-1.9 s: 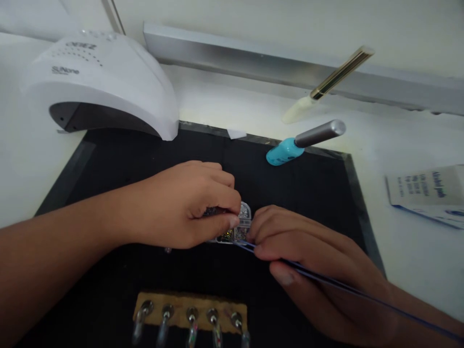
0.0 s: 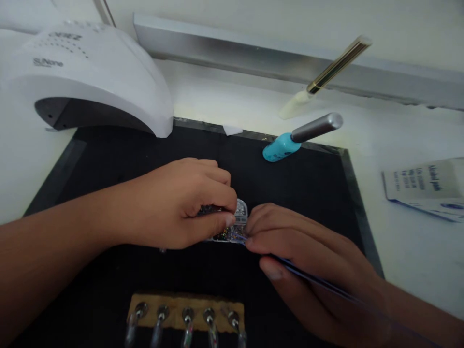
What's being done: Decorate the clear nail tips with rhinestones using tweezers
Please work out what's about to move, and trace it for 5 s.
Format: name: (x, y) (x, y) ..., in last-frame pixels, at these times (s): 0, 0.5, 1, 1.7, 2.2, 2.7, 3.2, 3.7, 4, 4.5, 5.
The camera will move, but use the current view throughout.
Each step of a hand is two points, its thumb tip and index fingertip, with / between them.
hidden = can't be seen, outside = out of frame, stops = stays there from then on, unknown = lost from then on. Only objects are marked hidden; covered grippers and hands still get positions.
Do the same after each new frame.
blue-purple tweezers: (326, 285) (325, 285) (340, 306) hidden hidden hidden hidden (376, 305) hidden outside (374, 334)
clear plastic rhinestone box: (212, 219) (212, 219) (212, 218) (192, 213) (192, 213) (192, 213) (195, 214) (202, 215) stops
left hand: (233, 217)/(219, 228) (232, 216)/(218, 229) (233, 215)/(218, 228) (230, 230)/(224, 215) unknown
right hand: (260, 260)/(250, 261) (257, 253)/(245, 258) (281, 286)/(270, 283) unknown

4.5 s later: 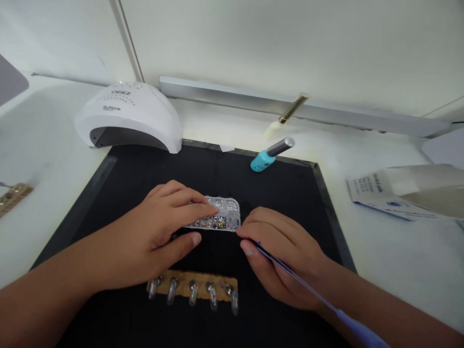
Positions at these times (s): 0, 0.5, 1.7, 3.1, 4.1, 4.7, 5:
blue-purple tweezers: (297, 279) (308, 261) (298, 296) (293, 293) (311, 266) (305, 272) (297, 288)
clear plastic rhinestone box: (204, 213) (206, 213) (205, 217) (206, 215) (206, 225) (208, 227) (211, 229)
left hand: (197, 231)/(224, 214) (198, 232)/(225, 216) (197, 228)/(218, 205) (195, 220)/(216, 198) (197, 234)/(212, 204) (199, 241)/(215, 208) (197, 240)/(213, 216)
right hand: (248, 240)/(236, 241) (246, 230)/(233, 234) (251, 253)/(247, 263) (264, 267)/(252, 271) (253, 243)/(245, 248) (245, 240)/(241, 249) (242, 243)/(239, 256)

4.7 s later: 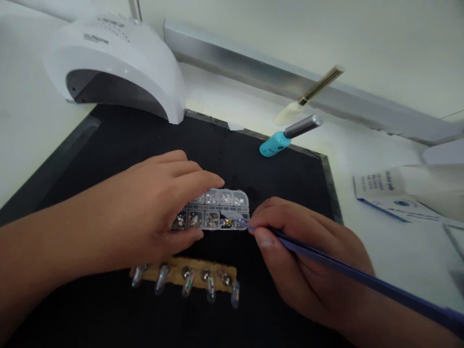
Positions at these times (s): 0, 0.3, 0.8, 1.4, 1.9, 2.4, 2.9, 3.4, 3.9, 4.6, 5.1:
blue-purple tweezers: (341, 270) (336, 290) (339, 256) (356, 282) (341, 270) (353, 267) (362, 275) (362, 261) (362, 256) (394, 270) hidden
left hand: (199, 224)/(223, 187) (196, 222)/(219, 197) (197, 226)/(216, 203) (203, 231)/(218, 209) (200, 223)/(219, 208) (198, 225)/(216, 206) (194, 222)/(214, 202) (194, 219)/(215, 196) (195, 219)/(216, 197) (196, 221)/(218, 195) (193, 220)/(211, 181)
right hand: (258, 226)/(252, 237) (256, 229)/(252, 244) (254, 221)/(252, 236) (256, 229)/(254, 242) (253, 225)/(250, 240) (259, 226)/(250, 236) (259, 228)/(249, 235) (259, 227)/(253, 238) (260, 226)/(252, 233) (279, 236)/(269, 246) unknown

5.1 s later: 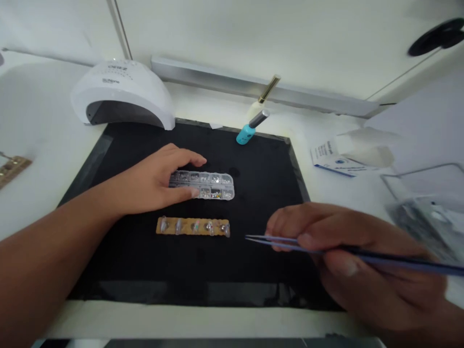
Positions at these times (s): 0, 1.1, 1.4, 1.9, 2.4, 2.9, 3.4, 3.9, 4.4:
blue-purple tweezers: (359, 256) (313, 268) (313, 269) (314, 270) (314, 270) (314, 271) (322, 270) (324, 268) (326, 266)
left hand: (197, 191)/(205, 165) (214, 246)/(228, 247) (216, 244)/(230, 244) (216, 247)/(230, 248) (218, 245)/(231, 246) (217, 243)/(231, 245) (218, 240)/(232, 242) (217, 241)/(232, 245) (217, 246)/(231, 244)
right hand: (322, 255)/(294, 241) (276, 263)/(271, 260) (277, 262)/(270, 260) (278, 266)/(269, 263) (276, 262)/(269, 262) (279, 266)/(270, 263) (287, 258)/(284, 262) (289, 259)/(283, 265) (289, 255)/(284, 262)

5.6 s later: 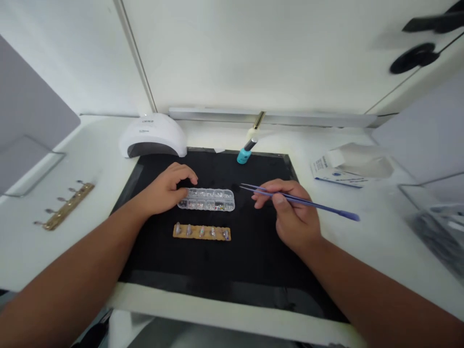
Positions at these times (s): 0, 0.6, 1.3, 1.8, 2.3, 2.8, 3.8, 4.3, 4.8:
blue-purple tweezers: (297, 200) (304, 206) (295, 212) (332, 197) (287, 184) (283, 181) (290, 179) (285, 183) (279, 183)
left hand: (189, 186)/(195, 186) (201, 184)/(202, 171) (212, 198)/(215, 189) (208, 206)/(220, 199) (207, 204)/(221, 205) (204, 202)/(219, 206) (201, 201)/(211, 200) (213, 205)/(210, 198) (215, 199)/(211, 201)
right hand: (273, 194)/(265, 191) (275, 196)/(265, 186) (270, 203)/(261, 196) (303, 192)/(289, 183) (270, 182)/(260, 179) (266, 182)/(256, 178) (264, 173)/(258, 179) (259, 178)/(253, 182) (256, 179)/(251, 183)

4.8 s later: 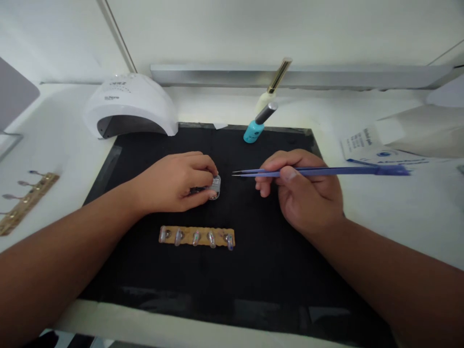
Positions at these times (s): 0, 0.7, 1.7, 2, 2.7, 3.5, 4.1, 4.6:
blue-purple tweezers: (319, 171) (306, 200) (279, 198) (278, 198) (277, 196) (276, 195) (276, 196) (269, 197)
left hand: (214, 192)/(209, 193) (216, 175)/(222, 180) (218, 181)/(219, 189) stops
right hand: (278, 165)/(267, 170) (257, 197)/(245, 198) (240, 198)/(233, 199) (236, 198)/(230, 200) (236, 196)/(228, 198) (238, 198)/(229, 196) (242, 198)/(232, 199) (240, 199)/(232, 202)

